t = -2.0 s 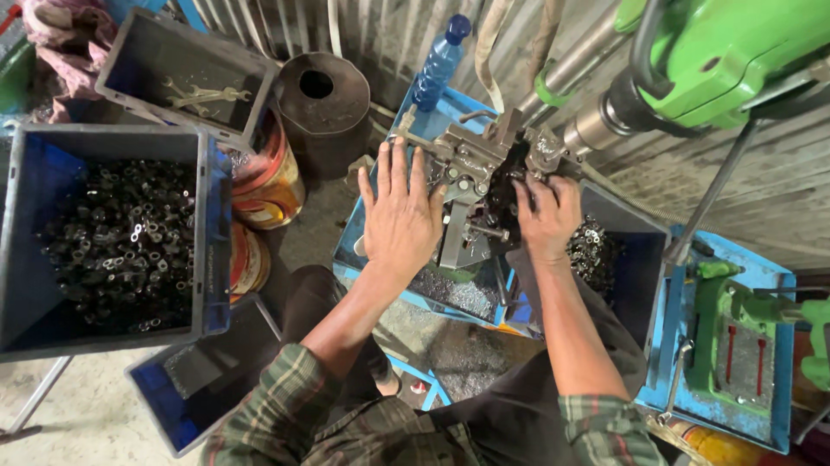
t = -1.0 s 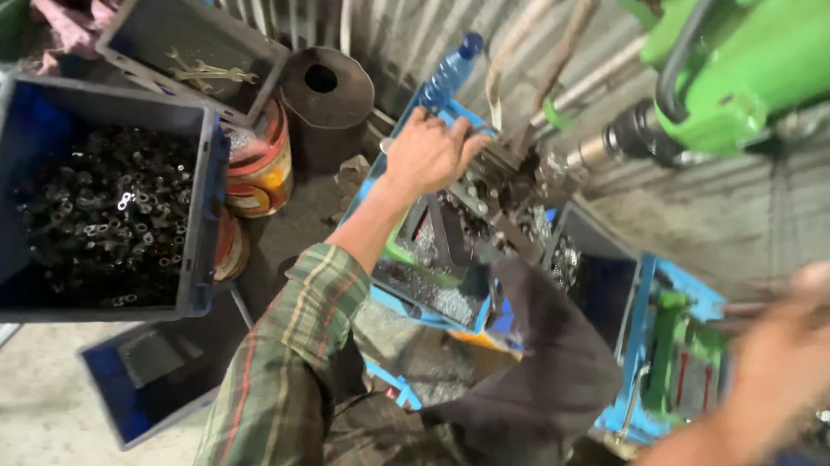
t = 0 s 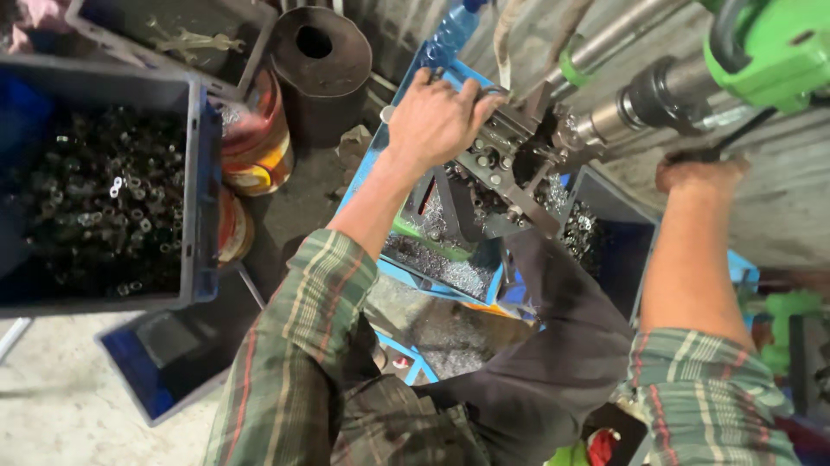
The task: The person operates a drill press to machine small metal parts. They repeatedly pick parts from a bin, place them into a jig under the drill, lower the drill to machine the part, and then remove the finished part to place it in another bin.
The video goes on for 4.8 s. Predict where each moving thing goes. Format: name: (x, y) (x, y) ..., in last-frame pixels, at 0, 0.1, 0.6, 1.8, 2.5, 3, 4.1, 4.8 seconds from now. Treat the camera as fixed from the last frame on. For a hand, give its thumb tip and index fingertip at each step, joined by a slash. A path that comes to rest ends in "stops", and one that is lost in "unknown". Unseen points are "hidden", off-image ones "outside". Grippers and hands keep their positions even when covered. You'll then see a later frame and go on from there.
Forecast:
silver toggle clamp lever: (423, 135) (422, 135) (421, 136) (421, 134) (423, 189) (407, 194) (407, 194) (395, 183)
drill press feed handle with black knob: (733, 137) (730, 141) (733, 139) hidden (731, 175) stops
small metal ring part: hidden hidden hidden hidden hidden hidden (535, 224) (541, 155)
left hand: (497, 101)/(468, 96) (495, 102)/(467, 97) (495, 102)/(466, 101) (492, 100)/(465, 103) (405, 165)/(400, 156) (451, 212)/(484, 218) (193, 185)/(196, 191) (460, 159)/(437, 113)
right hand: (757, 148)/(715, 127) (759, 149)/(716, 126) (767, 141)/(724, 120) (807, 75)/(762, 60) (596, 163)/(596, 161) (557, 187)/(553, 183) (539, 237)/(549, 233) (545, 167)/(553, 159)

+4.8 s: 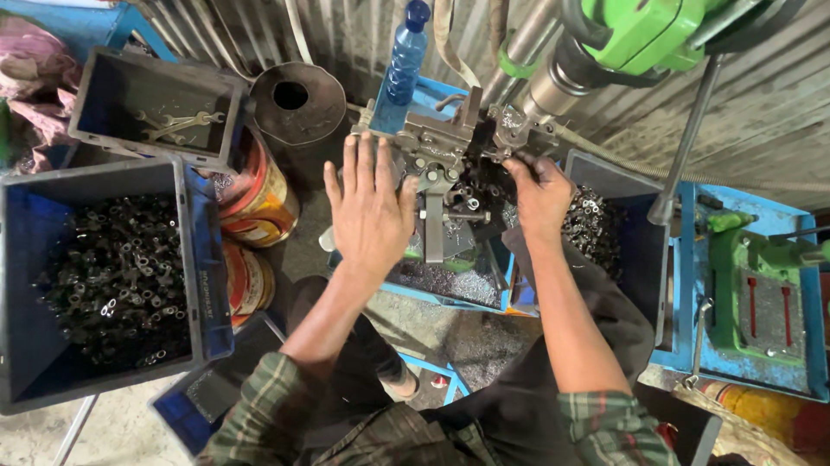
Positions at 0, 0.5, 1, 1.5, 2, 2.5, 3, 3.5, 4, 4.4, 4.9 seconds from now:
silver toggle clamp lever: (364, 215) (368, 166) (370, 162) (371, 162) (370, 164) (369, 164) (366, 161) (360, 177) (374, 223) stops
drill press feed handle with black knob: (690, 135) (690, 135) (803, 113) (687, 93) (685, 92) (687, 91) (683, 87) (663, 100) (694, 132) stops
left hand: (411, 181)/(378, 142) (424, 127)/(401, 120) (425, 125)/(400, 128) (424, 123)/(401, 128) (423, 120)/(401, 130) (424, 122)/(400, 132) (422, 121)/(399, 127) (420, 143)/(390, 113) (355, 215)/(405, 221) (457, 181)/(477, 150) (464, 175)/(500, 173)
right hand: (512, 165)/(519, 156) (728, 184)/(742, 167) outside/(815, 188) (691, 94)/(659, 98) (714, 93)/(671, 96) (721, 70)/(682, 72) (728, 25)/(691, 9) (701, 75)/(664, 86) (519, 199)/(531, 189) (522, 206)/(534, 185) (517, 196)/(511, 169)

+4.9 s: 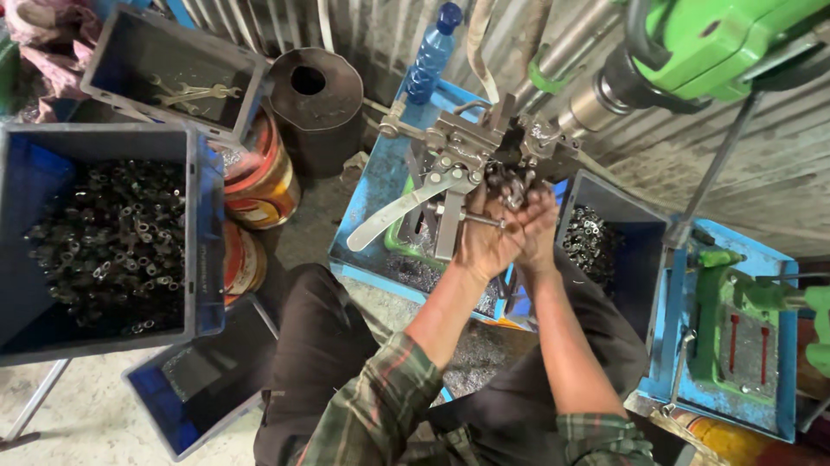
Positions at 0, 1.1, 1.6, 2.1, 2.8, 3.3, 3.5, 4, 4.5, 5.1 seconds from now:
silver toggle clamp lever: (390, 215) (390, 215) (390, 215) (390, 215) (394, 203) (390, 172) (394, 154) (394, 159) stops
drill press feed handle with black knob: (716, 168) (716, 168) (716, 168) (716, 168) (716, 168) (716, 168) (716, 168) (731, 155) (713, 133) (711, 129)
left hand: (481, 181)/(517, 183) (470, 239)/(468, 230) (348, 270)/(354, 267) (238, 255)/(230, 262) (410, 193)/(387, 174) (424, 135)/(410, 101) (442, 126)/(416, 135) (446, 127)/(417, 136) stops
right hand: (529, 208)/(526, 181) (491, 249)/(507, 232) (528, 218)/(547, 207) (595, 201)/(586, 198) (525, 192)/(535, 175) (626, 188)/(638, 181) unknown

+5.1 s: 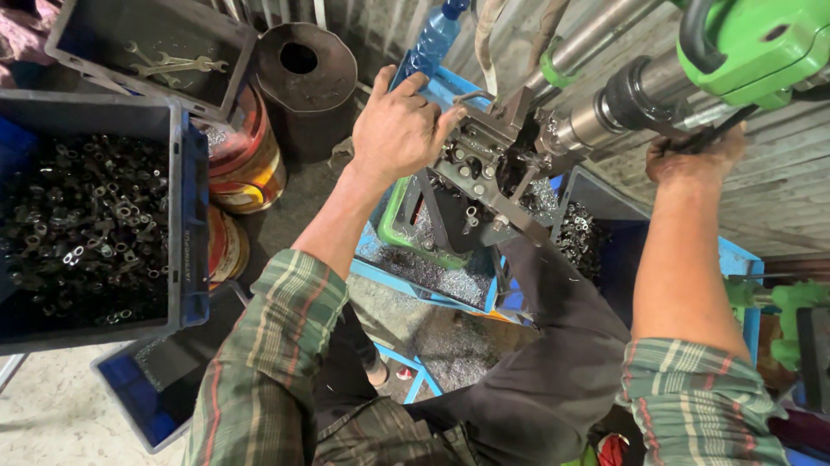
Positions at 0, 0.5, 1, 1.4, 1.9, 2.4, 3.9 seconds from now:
silver toggle clamp lever: (403, 149) (402, 148) (401, 147) (402, 148) (400, 185) (392, 210) (392, 210)
drill press feed handle with black knob: (716, 132) (716, 128) (710, 131) (717, 149) (727, 174) stops
left hand: (461, 114)/(427, 124) (459, 113)/(424, 125) (459, 112)/(424, 124) (461, 110)/(427, 122) (416, 144)/(365, 108) (452, 211)/(489, 195) (151, 247)/(122, 255)
right hand: (744, 101)/(715, 103) (750, 94)/(721, 72) (748, 82)/(717, 57) (780, 27)/(743, 13) (649, 148)/(624, 169) (533, 207)/(544, 187) (523, 196)/(536, 171)

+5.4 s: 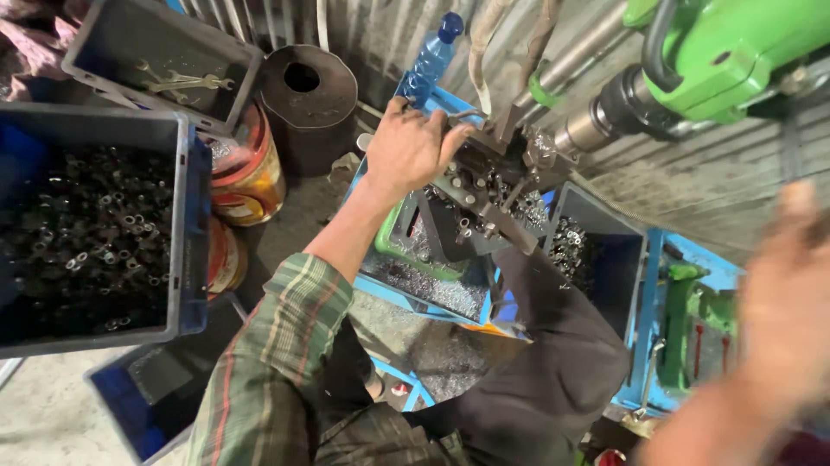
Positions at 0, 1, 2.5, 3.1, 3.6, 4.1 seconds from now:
silver toggle clamp lever: (405, 159) (402, 160) (403, 158) (396, 166) (396, 221) (392, 215)
drill press feed handle with black knob: hidden (705, 150) (699, 146) (686, 148) (700, 184) (700, 184)
left hand: (467, 130)/(435, 129) (468, 129)/(438, 131) (470, 129)/(442, 130) (464, 137)/(438, 113) (361, 192)/(408, 206) (472, 194)/(498, 170)

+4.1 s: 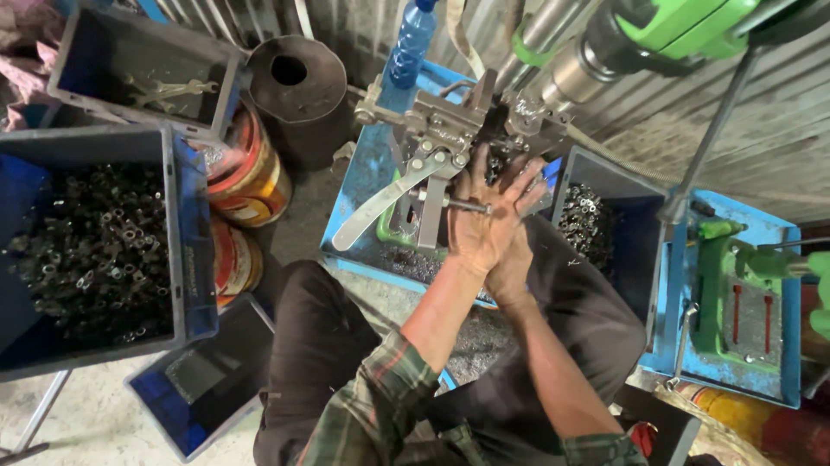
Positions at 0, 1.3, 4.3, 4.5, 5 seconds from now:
silver toggle clamp lever: (376, 208) (376, 208) (388, 137) (385, 137) (377, 139)
drill press feed handle with black knob: (713, 129) (713, 129) hidden (729, 94) (737, 87)
left hand: (460, 170)/(487, 142) (142, 245)/(157, 241) (442, 100)/(420, 94) (442, 99)/(420, 98) (435, 99)/(413, 103)
right hand: (473, 237)/(492, 205) (461, 205)/(465, 187) (740, 83)/(705, 73) (772, 67)/(730, 54) (813, 64)/(767, 17)

